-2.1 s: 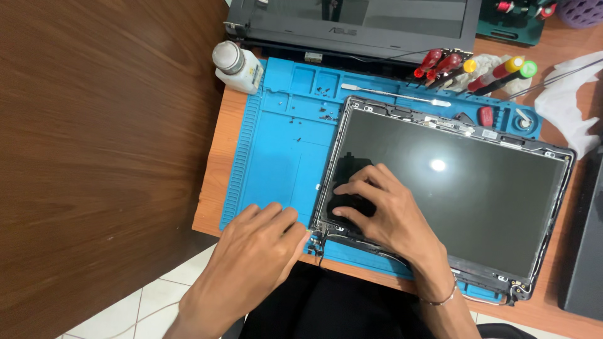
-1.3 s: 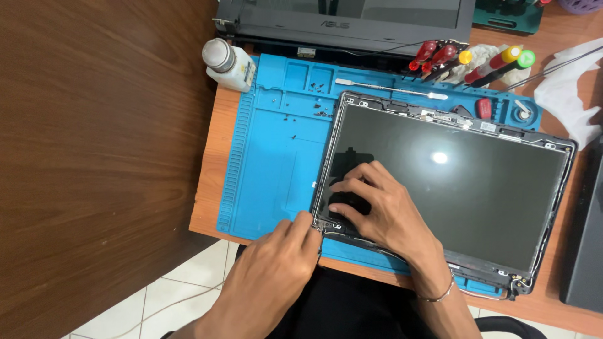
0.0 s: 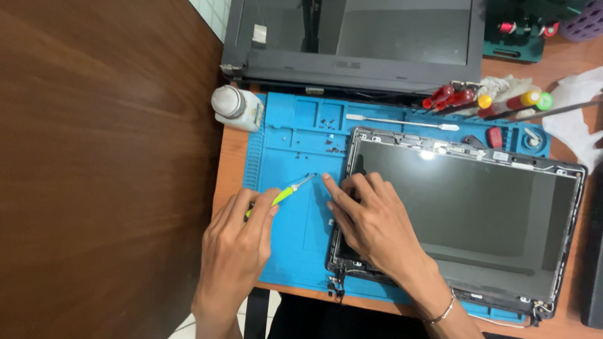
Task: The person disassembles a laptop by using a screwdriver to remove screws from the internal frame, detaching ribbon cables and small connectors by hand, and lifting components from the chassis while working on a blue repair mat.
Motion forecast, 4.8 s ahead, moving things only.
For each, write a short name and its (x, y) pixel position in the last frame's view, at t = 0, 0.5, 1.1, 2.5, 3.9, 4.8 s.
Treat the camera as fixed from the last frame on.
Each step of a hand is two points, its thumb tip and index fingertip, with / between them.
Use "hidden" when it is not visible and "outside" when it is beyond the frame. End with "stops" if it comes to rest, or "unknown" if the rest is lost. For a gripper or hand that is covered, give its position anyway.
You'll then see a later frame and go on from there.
lime green screwdriver: (281, 197) (282, 187) (281, 181) (292, 168) (299, 223) hidden
left hand: (274, 208)/(275, 191) (274, 201)/(276, 181) (273, 191)/(274, 176) (284, 176)/(285, 165) (294, 231)/(292, 219) (319, 292)/(314, 296)
right hand: (332, 208)/(324, 176) (327, 197)/(322, 163) (327, 201)/(323, 171) (346, 194)/(346, 174) (341, 221)/(336, 197) (361, 252)/(361, 233)

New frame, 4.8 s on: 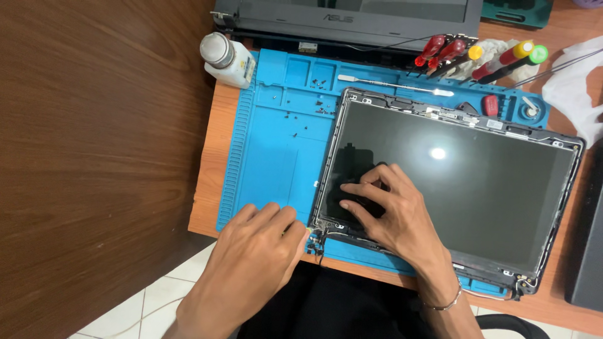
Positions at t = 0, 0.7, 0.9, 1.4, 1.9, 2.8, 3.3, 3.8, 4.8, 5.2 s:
lime green screwdriver: hidden (283, 193) (272, 153) (272, 135) (288, 112) (281, 157) (281, 176) (290, 193) (284, 233) (284, 229)
left hand: (295, 238)/(290, 241) (277, 204)/(279, 185) (270, 164)/(272, 141) (268, 149)/(269, 127) (285, 124)/(288, 103) (273, 156)/(271, 154) (272, 176)/(272, 172) (283, 195)/(282, 187) (297, 241)/(291, 238) (281, 242)/(295, 228)
right hand: (343, 207)/(344, 187) (340, 189)/(339, 168) (331, 173)/(328, 142) (316, 160)/(309, 128) (324, 153)/(324, 125) (326, 158)/(329, 148) (329, 175)/(334, 167) (334, 192)/(336, 183) (336, 222)/(331, 201) (336, 215)/(330, 197)

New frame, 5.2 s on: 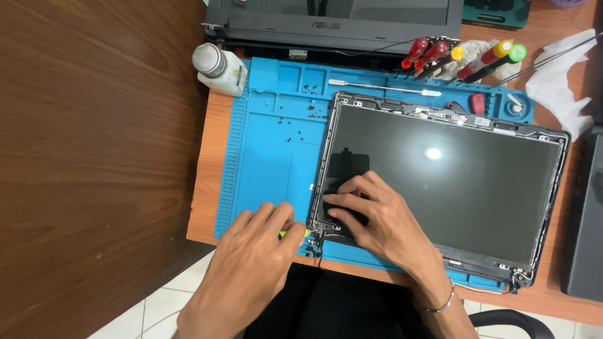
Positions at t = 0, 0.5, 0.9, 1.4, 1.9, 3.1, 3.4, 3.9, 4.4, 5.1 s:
lime green screwdriver: (284, 234) (283, 221) (286, 226) (281, 215) (260, 152) (248, 145) (278, 152) (305, 159) (313, 158) (296, 139)
left hand: (282, 247)/(295, 232) (283, 228)/(278, 221) (287, 233)/(286, 227) (276, 222)/(276, 213) (259, 159)/(258, 144) (246, 151)/(245, 140) (262, 157)/(264, 168) (292, 160)/(308, 175) (300, 157)/(320, 169) (290, 146)/(288, 150)
right hand: (334, 217)/(327, 199) (329, 196)/(322, 180) (324, 194)/(318, 177) (327, 191)/(318, 175) (311, 169)/(301, 136) (308, 163)/(296, 131) (347, 142)/(352, 109) (364, 132)/(381, 95) (373, 129)/(392, 93) (373, 134)/(390, 106)

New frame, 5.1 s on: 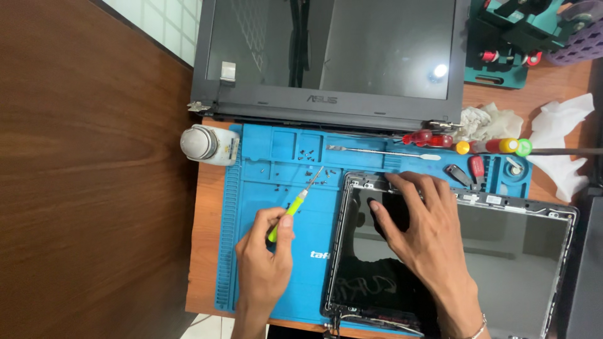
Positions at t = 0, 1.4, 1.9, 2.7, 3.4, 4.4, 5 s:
lime green screwdriver: (294, 206) (289, 205) (278, 183) (277, 192) (270, 199) (241, 203) (256, 244)
left hand: (287, 218)/(285, 216) (284, 215)/(289, 218) (280, 185)/(275, 176) (275, 192)/(271, 188) (269, 199)/(266, 195) (240, 205)/(239, 199) (256, 245)/(251, 239)
right hand: (375, 205)/(392, 176) (367, 210)/(377, 175) (339, 187)/(342, 157) (331, 186)/(331, 158) (325, 183)/(326, 174) (327, 187)/(323, 172) (312, 227)/(312, 212)

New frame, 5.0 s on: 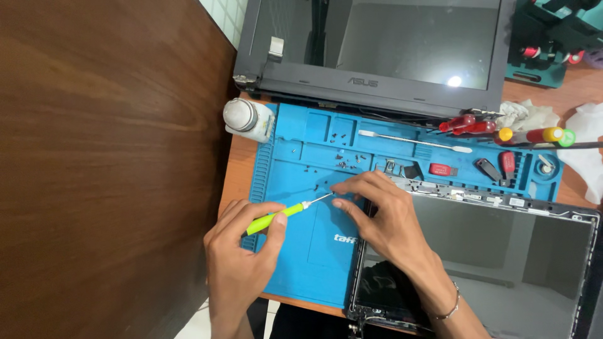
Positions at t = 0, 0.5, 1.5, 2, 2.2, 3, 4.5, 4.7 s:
lime green screwdriver: (283, 214) (294, 231) (282, 218) (322, 221) (331, 221) (340, 225) (328, 217) (332, 216)
laptop screen assembly without bezel: (476, 266) (476, 266) (476, 266) (472, 269) (472, 268) (478, 271) (465, 272) (462, 272)
left hand: (282, 215)/(278, 209) (293, 231)/(289, 225) (280, 221)/(276, 212) (317, 226)/(333, 233) (325, 225)/(342, 237) (337, 228)/(350, 238) (324, 218)/(343, 218) (329, 217)/(349, 216)
right hand: (335, 206)/(336, 191) (344, 222)/(342, 211) (368, 222)/(370, 206) (413, 210)/(431, 184) (409, 219)/(431, 183) (466, 228)/(496, 198) (551, 255)/outside (587, 245)/(601, 218)

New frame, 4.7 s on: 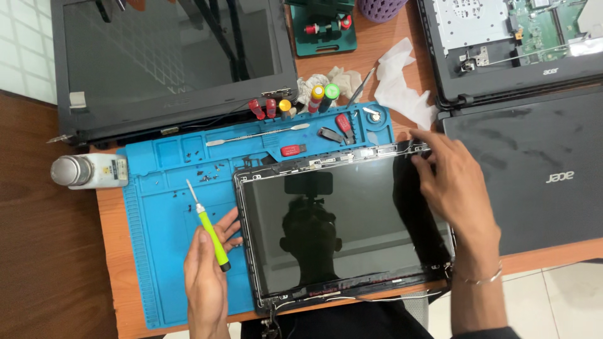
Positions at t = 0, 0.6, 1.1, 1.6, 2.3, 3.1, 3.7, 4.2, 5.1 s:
lime green screwdriver: (208, 228) (220, 216) (206, 207) (198, 233) (177, 258) (179, 252) (138, 247) (140, 237) (187, 266)
laptop screen assembly without bezel: (345, 226) (337, 227) (330, 214) (352, 206) (343, 204) stops
left hand: (201, 230)/(230, 221) (223, 223)/(238, 228) (209, 209)/(222, 206) (198, 236)/(215, 245) (177, 265)/(196, 268) (177, 258)/(190, 251) (140, 248)/(135, 245) (140, 238)/(137, 235) (175, 265)/(180, 264)
right hand: (414, 161)/(413, 135) (401, 146)/(403, 138) (398, 137)/(403, 129) (391, 145)/(394, 127) (274, 302)/(271, 287) (269, 292)/(266, 278) (250, 267)/(248, 253) (247, 238)/(241, 227) (240, 238)/(238, 230)

